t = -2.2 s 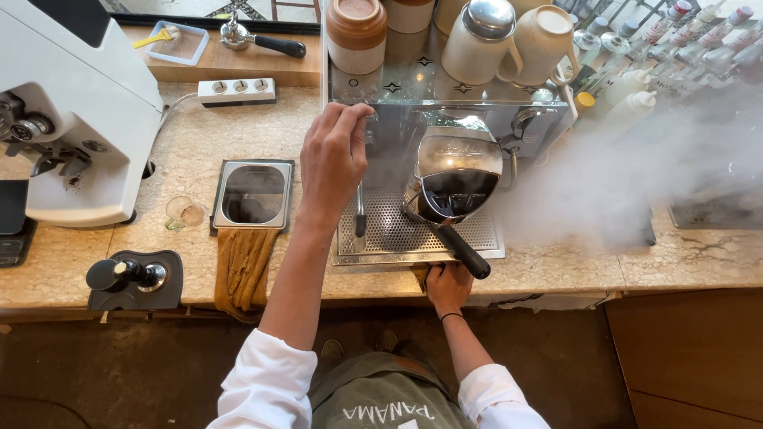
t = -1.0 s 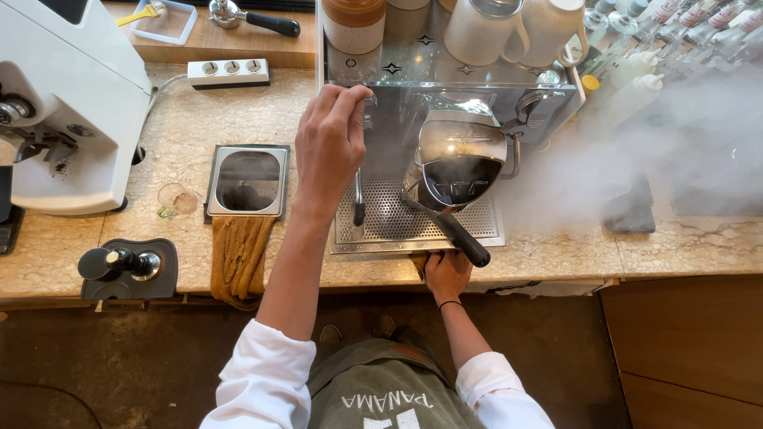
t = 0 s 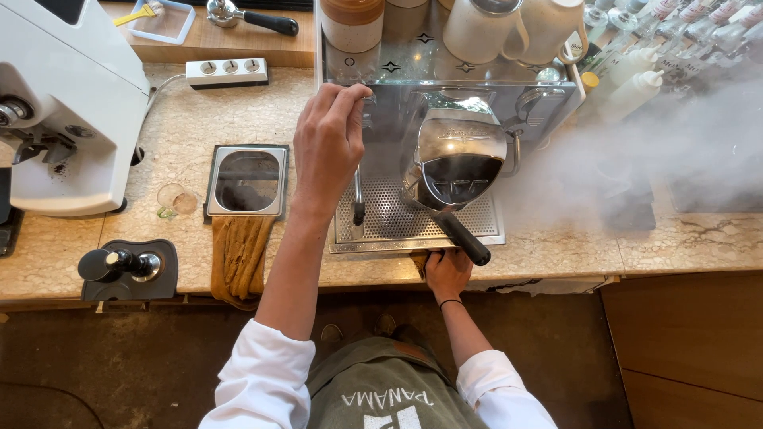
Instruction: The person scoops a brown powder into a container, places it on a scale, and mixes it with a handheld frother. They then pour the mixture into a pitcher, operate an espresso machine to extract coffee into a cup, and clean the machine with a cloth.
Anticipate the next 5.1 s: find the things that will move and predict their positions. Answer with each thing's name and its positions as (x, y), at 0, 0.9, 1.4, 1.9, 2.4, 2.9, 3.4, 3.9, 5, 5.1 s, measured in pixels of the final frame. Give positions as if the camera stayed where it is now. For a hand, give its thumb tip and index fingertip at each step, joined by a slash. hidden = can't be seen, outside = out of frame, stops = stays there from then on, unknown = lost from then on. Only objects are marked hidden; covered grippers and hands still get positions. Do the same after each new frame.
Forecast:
left hand: (357, 99)/(371, 93) (356, 99)/(371, 94) (355, 100)/(370, 93) (357, 100)/(371, 93) (356, 100)/(371, 93) (356, 100)/(371, 93) (357, 100)/(370, 93) (356, 100)/(371, 93) (354, 124)/(352, 87) (352, 123)/(353, 88)

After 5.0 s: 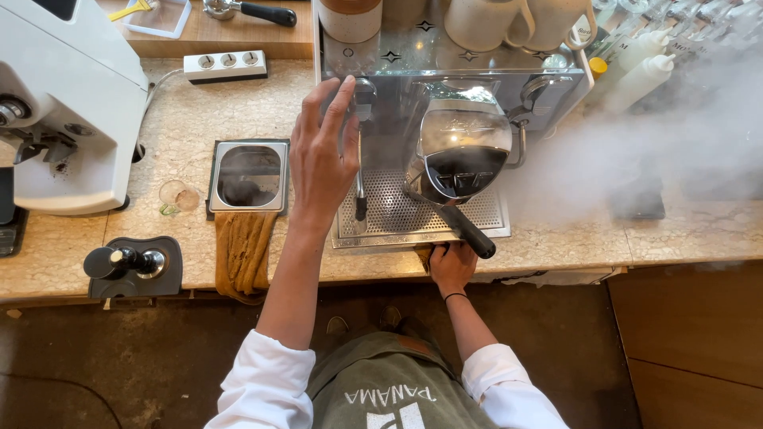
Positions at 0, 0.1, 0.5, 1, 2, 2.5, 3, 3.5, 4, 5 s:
black-handled portafilter: (460, 224) (460, 224) (460, 224) (460, 224) (443, 227) (432, 228) (428, 209) stops
small crumpled brown cloth: (424, 255) (425, 255) (424, 256) (428, 257) (428, 257) (428, 257) (428, 257) (412, 261) (365, 240) (314, 282)
long stained brown towel: (243, 254) (243, 254) (243, 254) (243, 254) (243, 254) (246, 255) (254, 272) (251, 274) (246, 271) (240, 272)
left hand: (354, 118)/(351, 80) (351, 117)/(352, 81) (360, 92)/(350, 72) (351, 182)/(364, 161) (230, 315)/(243, 331) (232, 282)/(211, 290) (256, 315)/(252, 318) (259, 325)/(260, 326) (247, 320)/(251, 325) (237, 334)/(238, 348)
right hand: (444, 246)/(449, 247) (444, 245)/(448, 247) (445, 246)/(450, 247) (453, 266)/(453, 256) (446, 244)/(450, 234) (440, 250)/(444, 234) (438, 243)/(441, 237) (431, 264)/(431, 258) (351, 252)/(338, 247) (322, 294)/(326, 286)

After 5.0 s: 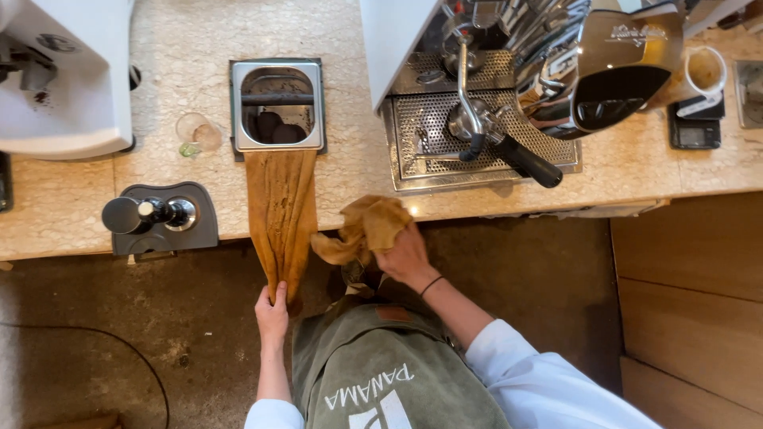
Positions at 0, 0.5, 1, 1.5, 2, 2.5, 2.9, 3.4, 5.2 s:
small crumpled brown cloth: (364, 228) (389, 218) (508, 201) stops
long stained brown towel: (283, 219) (285, 216) (282, 201) stops
small clear glass cup: (197, 132) (197, 132) (197, 132) (197, 132) (197, 132) (197, 132) (209, 117) (260, 101) outside
left hand: (283, 283)/(284, 296) (289, 278)/(292, 290) (274, 304)/(258, 301) (268, 315)/(262, 284) (81, 405)/(95, 350) (184, 163)/(160, 121) (164, 118)/(182, 106) (73, 141)/(93, 126) outside
right hand: (376, 240)/(378, 231) (411, 225)/(414, 197) (518, 202)/(523, 190) (338, 313)/(270, 307) (102, 363)/(64, 345) (178, 160)/(174, 112) (178, 121)/(205, 83) (229, 103)/(244, 72) unknown

